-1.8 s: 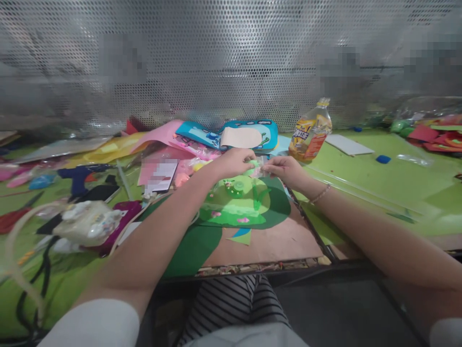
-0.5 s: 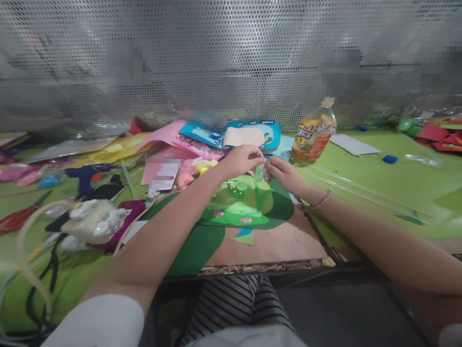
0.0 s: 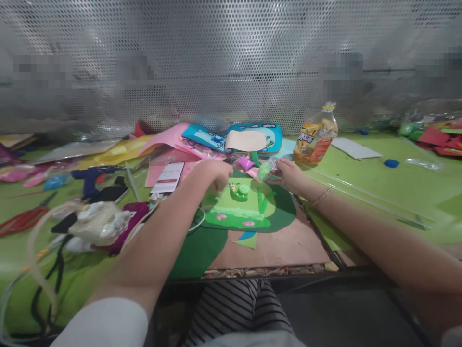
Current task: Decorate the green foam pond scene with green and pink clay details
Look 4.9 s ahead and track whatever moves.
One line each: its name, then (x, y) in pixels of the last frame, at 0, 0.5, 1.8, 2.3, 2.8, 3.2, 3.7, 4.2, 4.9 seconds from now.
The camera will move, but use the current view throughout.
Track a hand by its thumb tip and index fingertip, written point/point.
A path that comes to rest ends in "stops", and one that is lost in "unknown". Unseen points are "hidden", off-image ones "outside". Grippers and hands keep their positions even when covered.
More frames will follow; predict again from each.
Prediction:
left hand: (220, 191)/(230, 182) (226, 179)/(238, 151) (267, 185)/(267, 160) (266, 182)/(265, 161) (265, 183)/(264, 164) (265, 186)/(266, 162) (266, 187)/(268, 163) (263, 187)/(267, 163) (262, 188)/(268, 163)
right hand: (270, 161)/(274, 166) (272, 158)/(274, 167) (270, 170)/(270, 173) (269, 174)/(269, 175) stops

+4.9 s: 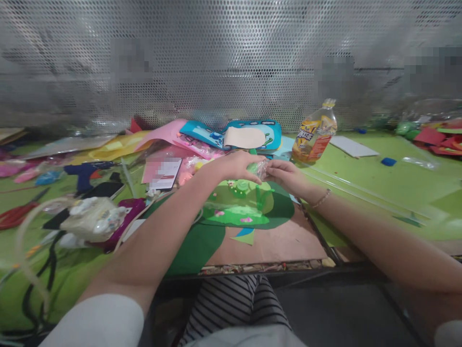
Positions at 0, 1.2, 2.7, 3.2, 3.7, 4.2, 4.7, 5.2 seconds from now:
small clear bag of light green clay: (259, 170) (262, 171) (271, 168) (267, 169) (271, 163) (270, 164) (268, 163) (264, 167)
left hand: (261, 184)/(267, 159) (265, 186)/(267, 168) (269, 162)/(262, 167) (274, 159)/(262, 170) (278, 152)/(269, 165) (276, 154)/(261, 163) (272, 178)/(267, 161) (269, 182)/(260, 165)
right hand: (266, 170)/(265, 173) (263, 171)/(268, 177) (272, 164)/(274, 173) (267, 164)/(269, 175) (273, 160)/(274, 170) (276, 158)/(280, 168) (273, 162)/(281, 168) (266, 168)/(264, 166)

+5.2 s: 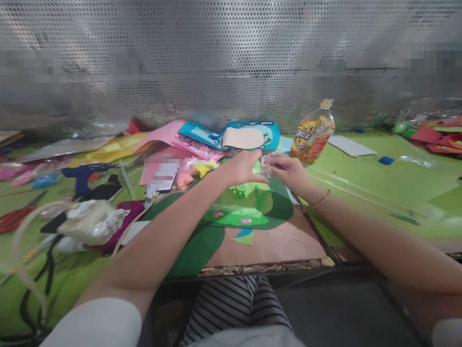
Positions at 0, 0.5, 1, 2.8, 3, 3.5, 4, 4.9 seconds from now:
right hand: (264, 168)/(262, 166) (262, 173)/(269, 176) (261, 171)/(271, 175) (258, 174)/(259, 178) (258, 173)/(256, 175) (256, 170)/(256, 173) (259, 172)/(258, 172) (263, 165)/(264, 173)

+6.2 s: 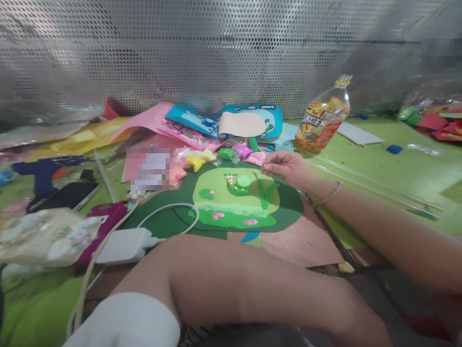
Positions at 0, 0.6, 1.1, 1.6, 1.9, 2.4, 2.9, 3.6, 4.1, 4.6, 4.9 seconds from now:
thin pink clay sculpting tool: (275, 164) (274, 167) (271, 171) (269, 174) (270, 174) (271, 176) (273, 178) (265, 171) stops
right hand: (265, 167)/(264, 167) (261, 170)/(258, 171) (256, 178)/(257, 177) (256, 179)/(255, 178) (257, 174)/(255, 177) (258, 176)/(254, 181) (271, 175)/(252, 177) (269, 177)/(252, 179) (269, 179)/(253, 181) (269, 178)/(252, 179) (271, 179)/(255, 183)

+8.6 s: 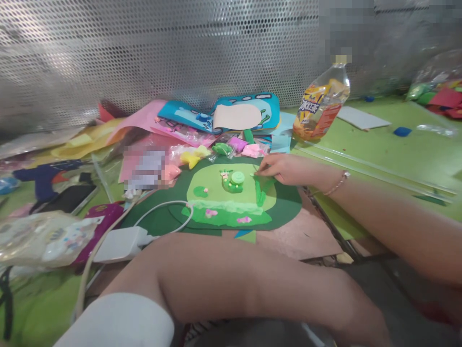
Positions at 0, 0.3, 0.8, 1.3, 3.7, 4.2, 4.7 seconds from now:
left hand: outside/(347, 343) outside/(347, 343) outside/(346, 343) outside/(346, 342) (347, 342)/(350, 344) (405, 311)/(384, 298) (352, 258)/(350, 242)
right hand: (274, 172)/(254, 179) (272, 172)/(255, 180) (265, 175)/(250, 179) (267, 174)/(248, 177) (260, 173)/(256, 181) (263, 170)/(261, 173) (257, 171)/(260, 171)

